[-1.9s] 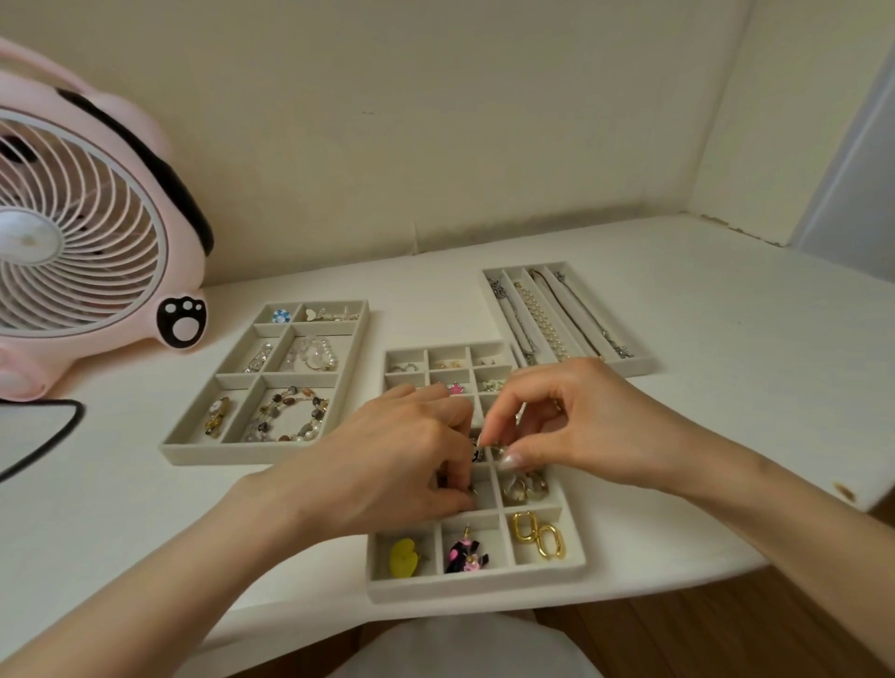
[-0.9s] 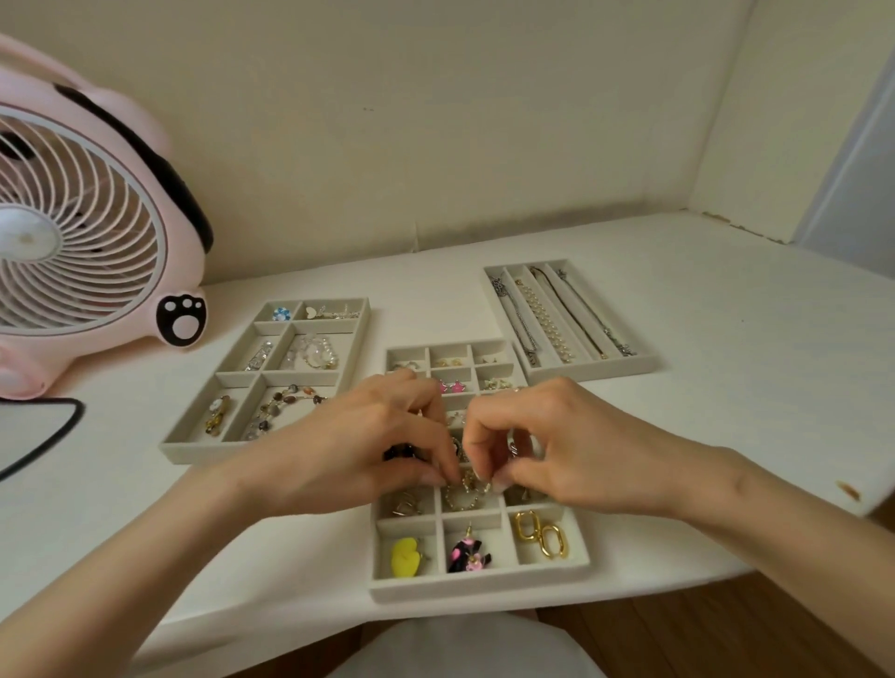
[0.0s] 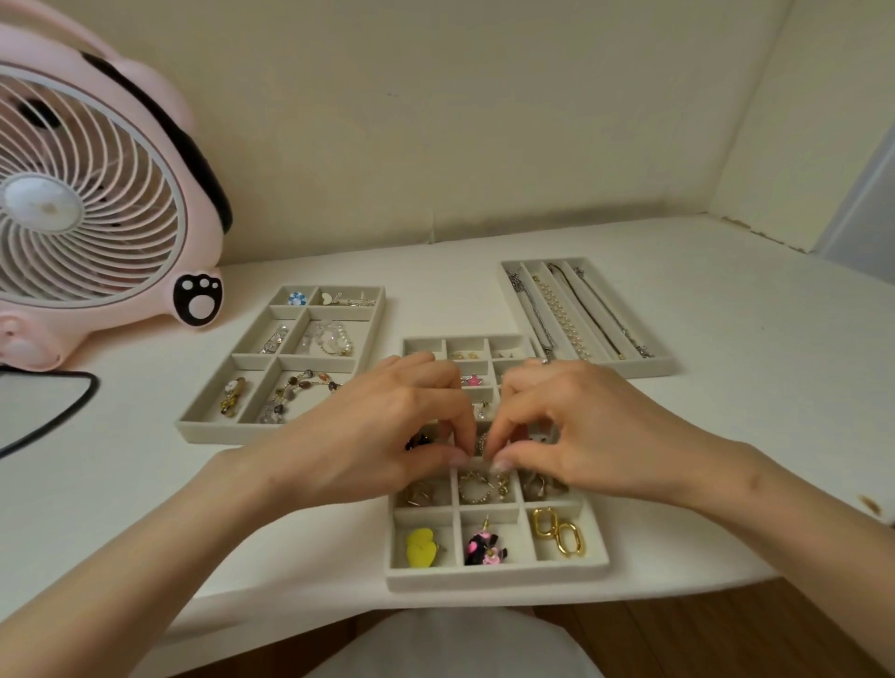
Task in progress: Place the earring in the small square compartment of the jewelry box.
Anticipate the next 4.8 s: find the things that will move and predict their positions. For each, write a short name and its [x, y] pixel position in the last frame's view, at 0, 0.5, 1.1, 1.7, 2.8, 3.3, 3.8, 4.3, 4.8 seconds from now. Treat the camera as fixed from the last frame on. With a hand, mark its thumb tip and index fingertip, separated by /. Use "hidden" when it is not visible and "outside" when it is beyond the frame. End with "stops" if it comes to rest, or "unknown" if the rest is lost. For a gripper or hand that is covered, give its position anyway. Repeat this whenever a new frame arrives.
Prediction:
ornate gold wreath earring: [501, 486] [503, 484] [507, 460] [536, 453] [494, 495] [482, 488] [479, 492] [486, 487] [490, 490]
left hand: [477, 456]/[477, 452] [477, 456]/[474, 453] [476, 451]/[476, 444] [481, 492]/[477, 480] [441, 480]/[472, 486] [452, 475]/[474, 481] [457, 472]/[471, 471] [471, 479]/[473, 481] [467, 473]/[468, 479]
right hand: [483, 468]/[481, 465] [489, 469]/[474, 469] [485, 442]/[485, 447] [514, 430]/[516, 440] [482, 467]/[475, 473] [487, 492]/[491, 493] [486, 499]/[491, 508] [502, 486]/[507, 496] [489, 495]/[482, 479]

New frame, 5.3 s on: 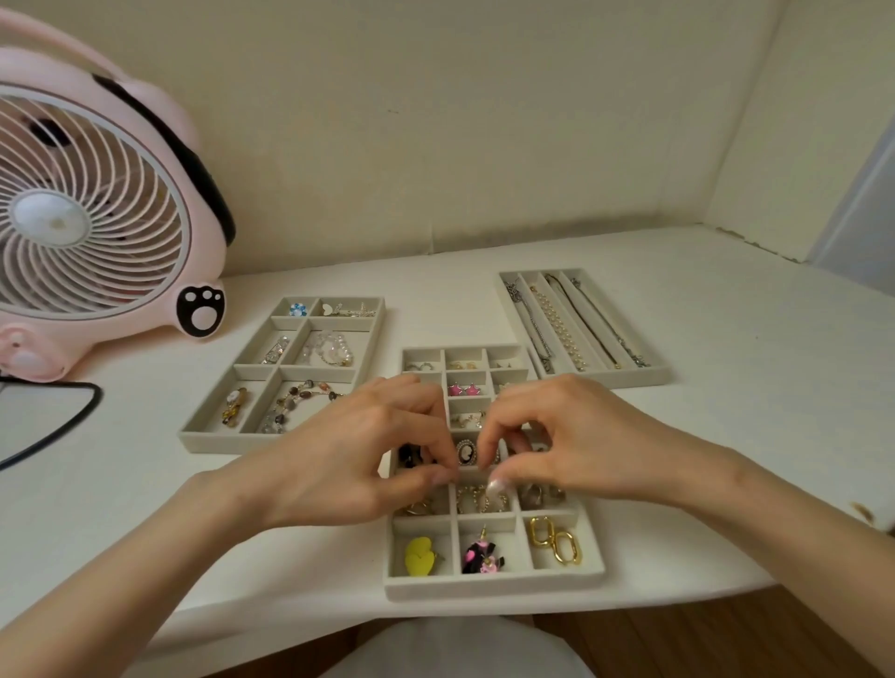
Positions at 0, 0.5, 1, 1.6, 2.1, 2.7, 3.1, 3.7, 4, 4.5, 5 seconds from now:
small metallic hoop earring: [422, 506] [422, 506] [425, 507] [423, 485] [425, 459] [438, 454] [444, 468] [427, 478] [429, 487] [432, 503] [432, 500]
small metallic hoop earring: [411, 510] [411, 510] [411, 510] [410, 481] [406, 448] [411, 461] [417, 496] [413, 499] stops
left hand: [458, 475]/[463, 483] [355, 459]/[413, 489] [346, 445]/[387, 469] [401, 474]/[408, 453] [422, 467]/[411, 442] [417, 457]/[415, 457] [431, 476]/[428, 477] [426, 471]/[402, 449] [409, 444]/[412, 422] [342, 460]/[418, 462] [342, 482]/[411, 491]
right hand: [476, 490]/[477, 472] [440, 483]/[430, 489] [408, 493]/[389, 497] [413, 474]/[412, 475] [417, 446]/[426, 445] [434, 446]/[432, 445] [441, 459]/[437, 463] [430, 460]/[431, 476] [429, 470]/[428, 468] [451, 452]/[414, 466] [452, 474]/[421, 473]

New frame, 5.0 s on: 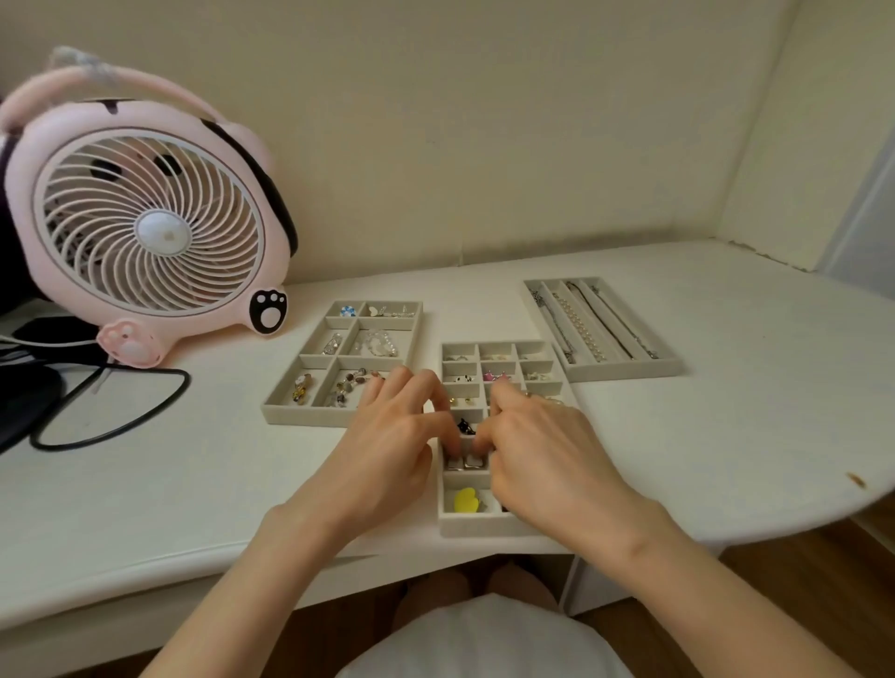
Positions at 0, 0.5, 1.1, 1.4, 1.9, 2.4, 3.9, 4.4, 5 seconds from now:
small metallic hoop earring: [454, 463] [461, 469] [456, 423] stops
yellow earring: [467, 496] [467, 496] [467, 496] [467, 496] [467, 496] [482, 502] [477, 474] [479, 508] [475, 489]
yellow earring: [464, 505] [464, 505] [464, 505] [463, 506] [461, 507] [459, 513] [450, 526] [448, 491] [448, 491]
left hand: [401, 443]/[456, 456] [475, 456]/[461, 450] [473, 499]/[461, 463] [432, 452]/[457, 472] [481, 486]/[490, 484] [474, 488]/[473, 477] [400, 485]/[471, 507] [478, 525]/[452, 490] [473, 513]/[450, 472]
right hand: [491, 438]/[464, 441] [466, 455]/[462, 453] [448, 486]/[461, 477] [438, 479]/[456, 467] [475, 459]/[478, 456] [468, 483]/[470, 480] [468, 461]/[471, 463] [472, 479]/[462, 493] [461, 462]/[457, 460]

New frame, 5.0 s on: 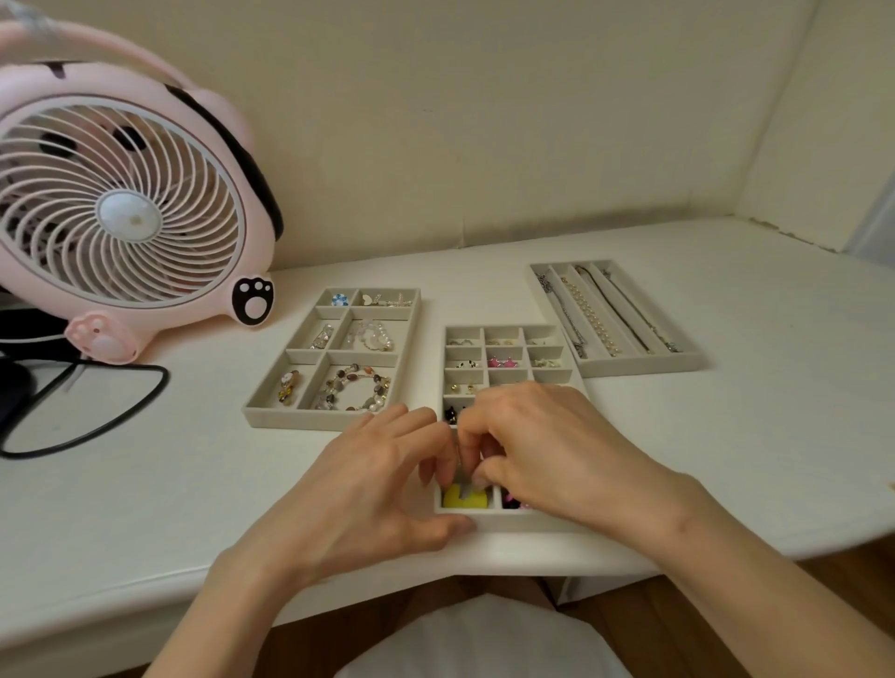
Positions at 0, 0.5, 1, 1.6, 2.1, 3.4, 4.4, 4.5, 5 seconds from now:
gray jewelry tray with small square compartments: [515, 418] [511, 395] [509, 381] stops
yellow earring: [477, 498] [474, 455] stops
black and pink cartoon earring: [535, 526] [535, 526] [521, 447] [524, 447] [528, 448] [536, 417] [540, 415] [540, 414] [522, 422]
black and pink cartoon earring: [510, 500] [510, 500] [510, 500] [510, 500] [510, 500] [510, 500] [516, 446] [513, 447] [508, 450]
left hand: [475, 534]/[449, 487] [472, 496]/[444, 467] [478, 478]/[446, 451] [511, 329]/[493, 338] [497, 378]/[498, 367] [518, 433]/[508, 406] [531, 430]/[535, 423] [529, 430]/[533, 425] [503, 400]/[501, 396]
right hand: [461, 473]/[457, 472] [507, 420]/[500, 421] [506, 429]/[482, 430] [504, 440]/[487, 444] [511, 438]/[491, 438] [526, 408]/[516, 396] [540, 415]/[528, 399] [538, 410]/[528, 396] [515, 417]/[510, 408]

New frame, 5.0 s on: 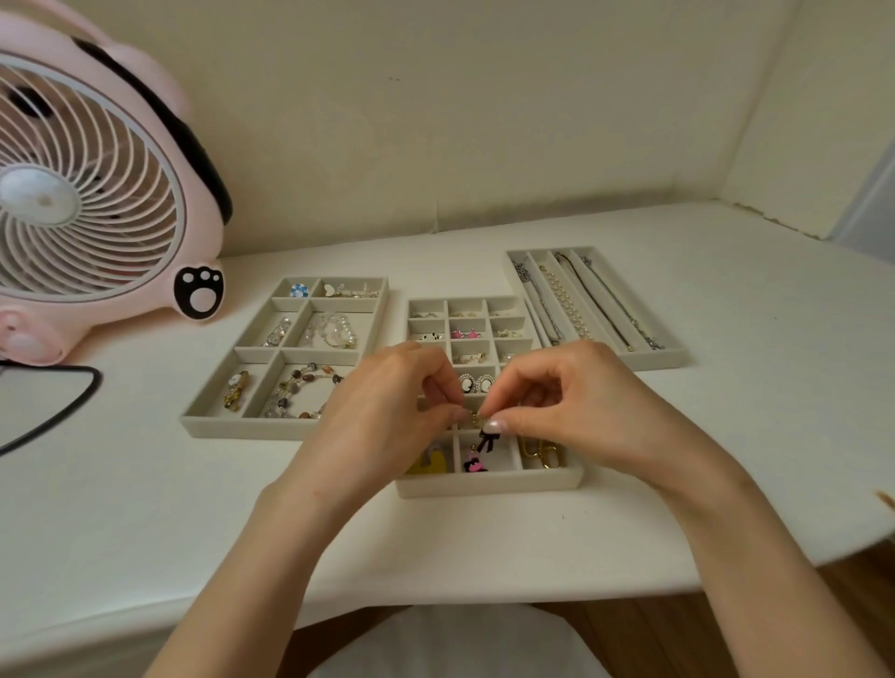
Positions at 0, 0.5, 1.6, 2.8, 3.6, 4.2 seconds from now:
black and pink cartoon earring: [488, 436] [499, 430] [484, 432] [495, 455] stops
left hand: [470, 406]/[467, 403] [477, 422]/[476, 402] [475, 414]/[471, 397] [433, 430]/[484, 461] [435, 423]/[483, 450] [432, 428]/[476, 457]
right hand: [482, 427]/[476, 418] [488, 415]/[474, 408] [494, 425]/[471, 410] [505, 421]/[477, 433] [516, 430]/[473, 456] [526, 427]/[487, 456]

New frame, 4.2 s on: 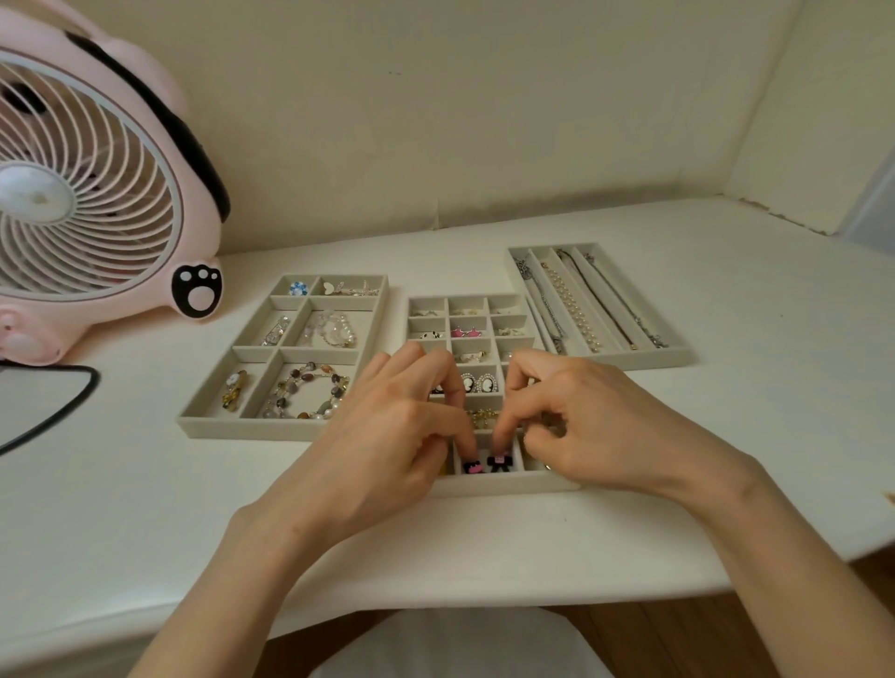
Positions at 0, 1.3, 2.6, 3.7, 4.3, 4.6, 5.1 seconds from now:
gray jewelry tray with small square compartments: [478, 383] [478, 383] [478, 383] [478, 383] [478, 383] [478, 381] [470, 320]
left hand: [432, 428]/[477, 458] [478, 436]/[539, 454] [449, 407]/[502, 408] [479, 425]/[531, 451] [509, 451]/[489, 403] [477, 495]/[426, 359] [456, 408]/[421, 365]
right hand: [527, 428]/[488, 457] [563, 421]/[540, 443] [517, 442]/[503, 440] [580, 421]/[544, 444] [540, 471]/[561, 421] [539, 503]/[577, 429] [522, 392]/[537, 362]

